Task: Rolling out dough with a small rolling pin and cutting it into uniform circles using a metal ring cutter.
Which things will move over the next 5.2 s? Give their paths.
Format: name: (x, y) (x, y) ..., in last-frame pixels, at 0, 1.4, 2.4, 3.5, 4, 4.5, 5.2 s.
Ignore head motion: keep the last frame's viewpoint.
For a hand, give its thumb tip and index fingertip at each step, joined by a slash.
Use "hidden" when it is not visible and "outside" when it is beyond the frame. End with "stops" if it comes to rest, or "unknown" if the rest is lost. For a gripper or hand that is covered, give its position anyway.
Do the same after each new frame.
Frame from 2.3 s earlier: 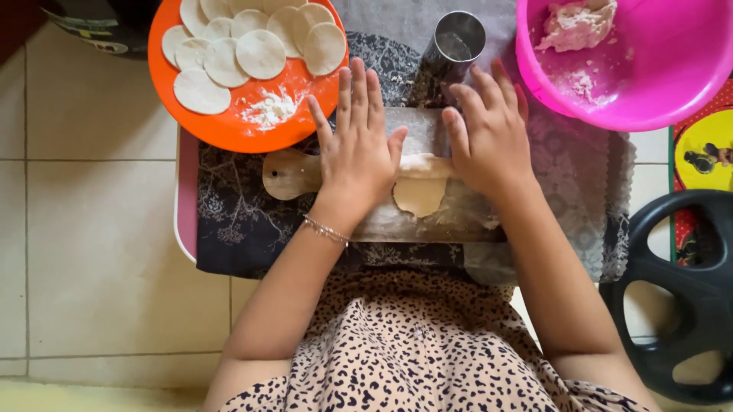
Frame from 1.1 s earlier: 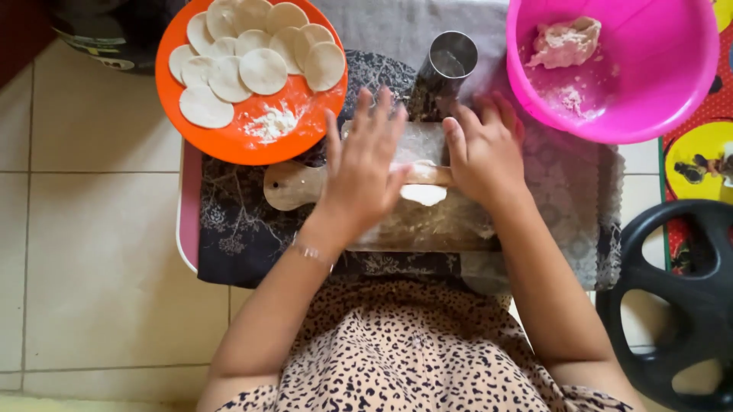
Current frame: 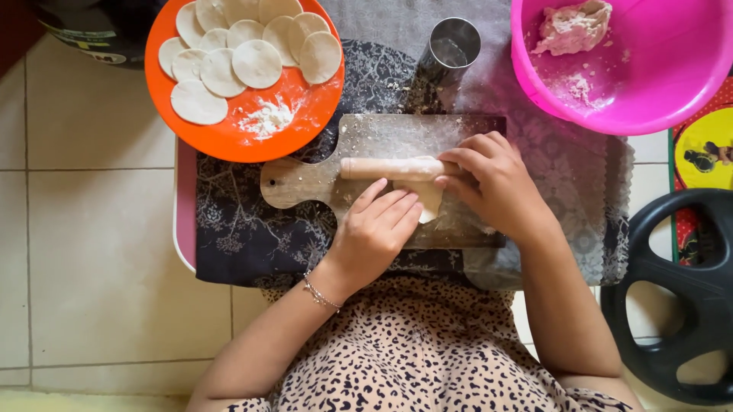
small wooden rolling pin: (415, 168) (419, 175) (435, 156) (424, 141) (486, 123) (521, 148) (524, 149)
left hand: (417, 206)/(422, 204) (457, 280)/(428, 207) (454, 275)/(428, 206) (420, 210)/(385, 162) (427, 203)/(412, 162) (417, 168)/(410, 134) (429, 159)/(413, 152)
right hand: (441, 180)/(444, 156) (430, 154)/(441, 120) (431, 113)/(455, 57) (440, 165)/(441, 128) (502, 157)/(505, 131) (530, 184)/(536, 156) (530, 185)/(538, 165)

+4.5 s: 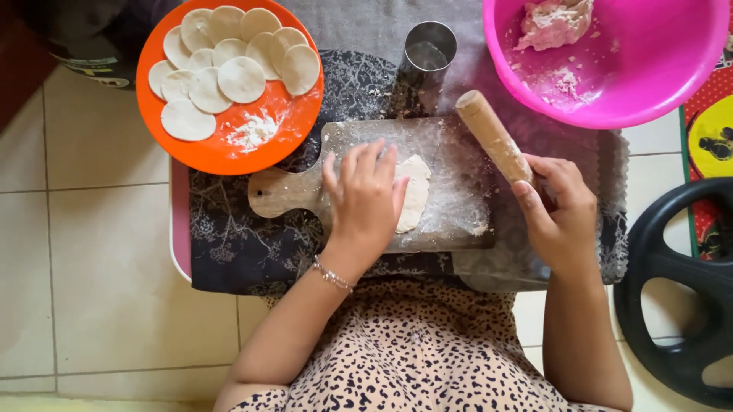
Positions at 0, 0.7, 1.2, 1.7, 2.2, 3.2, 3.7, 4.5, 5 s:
small wooden rolling pin: (504, 152) (510, 153) (509, 152) (509, 151) (509, 154) (515, 151) (506, 147) (491, 143) (487, 141)
flattened piece of dough: (410, 193) (409, 192) (406, 195) (409, 195) (398, 191) (394, 198) (397, 188) (394, 184) (402, 197)
left hand: (405, 179)/(394, 146) (416, 168)/(400, 163) (402, 178)/(390, 177) (405, 190)/(397, 166) (397, 178)/(396, 161) (408, 177)/(416, 163) (383, 186)/(391, 151) (449, 240)/(422, 177) (426, 243)/(416, 173)
right hand: (516, 187)/(520, 159) (517, 188)/(524, 167) (515, 185)/(524, 164) (517, 185)/(524, 166) (517, 188)/(524, 169) (522, 187)/(529, 168) (513, 185)/(522, 164) (496, 179)/(512, 155) (490, 177)/(512, 157)

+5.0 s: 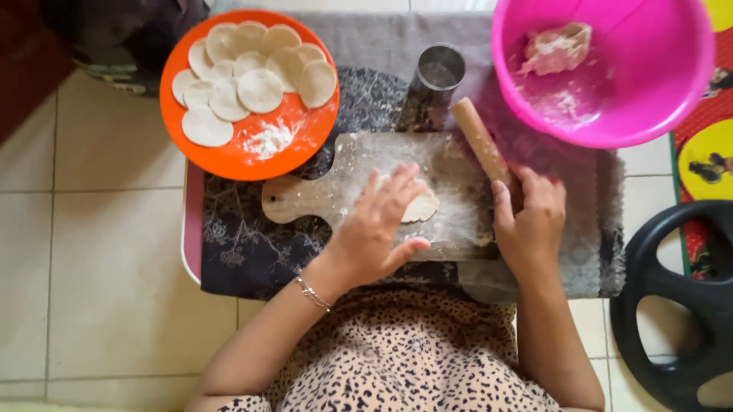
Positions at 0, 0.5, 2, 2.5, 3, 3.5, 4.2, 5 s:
small wooden rolling pin: (490, 154) (480, 171) stops
flattened piece of dough: (410, 204) (398, 197) (402, 199) (406, 210) (405, 209) (401, 206) (395, 209) (411, 210)
left hand: (433, 248)/(424, 181) (417, 282)/(399, 197) (435, 295)/(405, 207) (439, 290)/(406, 200) (435, 280)/(402, 193) (420, 294)/(395, 195) (288, 145)/(281, 115) (403, 185)/(421, 179)
right hand: (493, 189)/(514, 171) (399, 244)/(409, 194) (464, 249)/(458, 179) (427, 252)/(443, 177) (416, 242)/(438, 170) (402, 241)/(419, 173) (401, 202)/(402, 191) (454, 173)/(451, 156)

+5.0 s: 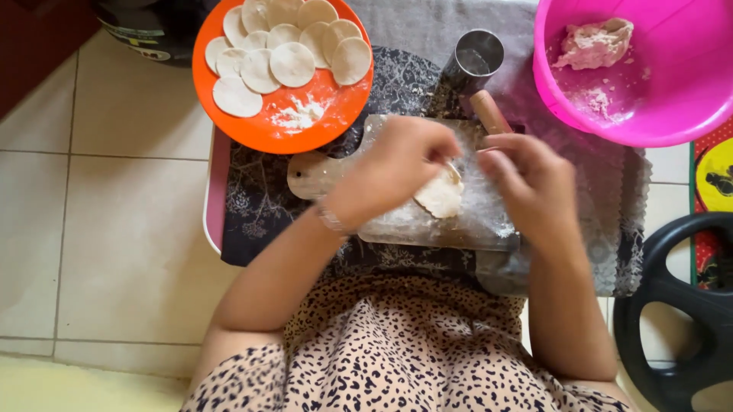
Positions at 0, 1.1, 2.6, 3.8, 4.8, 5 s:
small wooden rolling pin: (511, 154) (511, 154) (511, 154) (432, 178) (430, 195) (430, 189)
flattened piece of dough: (439, 191) (444, 170) (430, 181) stops
left hand: (435, 164)/(454, 160) (429, 184)/(439, 185) (436, 220)/(438, 183) (425, 126)/(400, 77) (418, 181)/(397, 123) (416, 155)/(393, 98)
right hand: (486, 157)/(484, 140) (463, 162)/(458, 153) (491, 184)/(484, 180) (453, 145)/(476, 104) (454, 191)/(476, 144) (457, 170)/(481, 128)

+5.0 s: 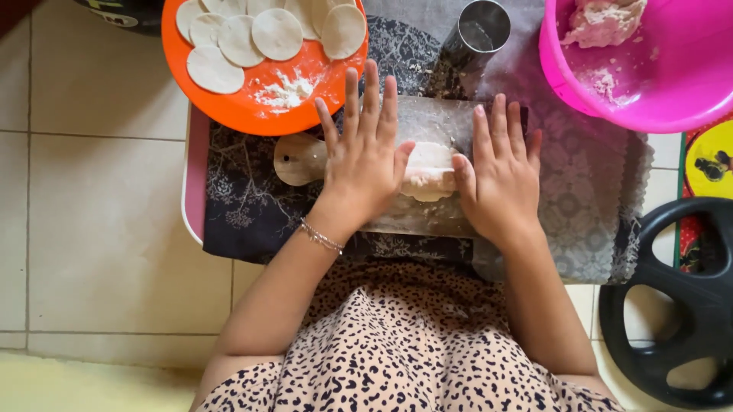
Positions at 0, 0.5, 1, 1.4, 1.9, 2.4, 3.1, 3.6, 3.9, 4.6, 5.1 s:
small wooden rolling pin: (428, 179) (427, 190) (422, 208) (423, 178) (429, 175) (430, 146) (429, 171) (427, 135) (427, 140) (425, 185) (425, 149)
left hand: (411, 139)/(387, 76) (407, 164)/(383, 105) (413, 217)/(390, 154) (396, 190)/(381, 172) (410, 149)/(376, 90) (410, 88)/(375, 28) (409, 143)/(375, 81) (410, 65)/(368, 5) (413, 76)/(371, 12) (407, 188)/(378, 123) (405, 105)/(371, 40)
right hand: (456, 156)/(481, 110) (458, 177)/(480, 129) (443, 230)/(484, 174) (465, 190)/(473, 167) (473, 153)/(478, 108) (470, 100)/(494, 61) (469, 145)/(497, 104) (476, 83)/(505, 44) (475, 84)/(505, 50) (461, 178)/(494, 134) (472, 98)/(504, 62)

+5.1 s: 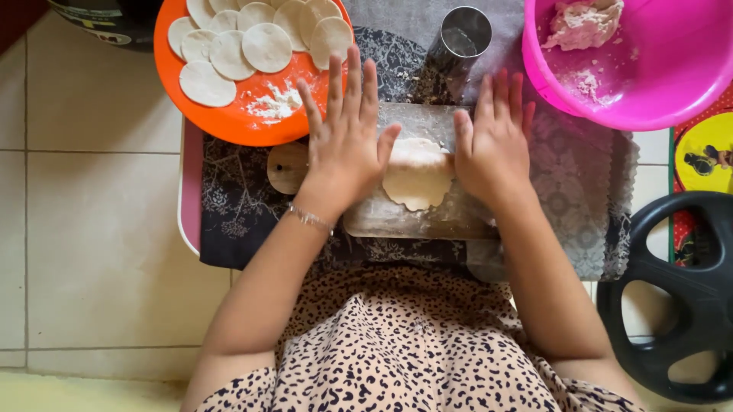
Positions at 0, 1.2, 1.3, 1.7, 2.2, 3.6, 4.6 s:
small wooden rolling pin: (418, 161) (418, 195) (419, 187) (417, 150) (415, 143) (417, 124) (476, 115)
left hand: (397, 119)/(362, 58) (408, 211)/(376, 136) (409, 184)/(374, 110) (406, 98)/(356, 29) (390, 71)/(348, 14) (397, 138)/(387, 126) (399, 157)/(394, 119)
right hand: (461, 111)/(491, 76) (450, 180)/(477, 134) (448, 160)/(478, 114) (465, 89)/(494, 62) (469, 76)/(495, 47) (442, 142)/(436, 116) (418, 163)/(416, 149)

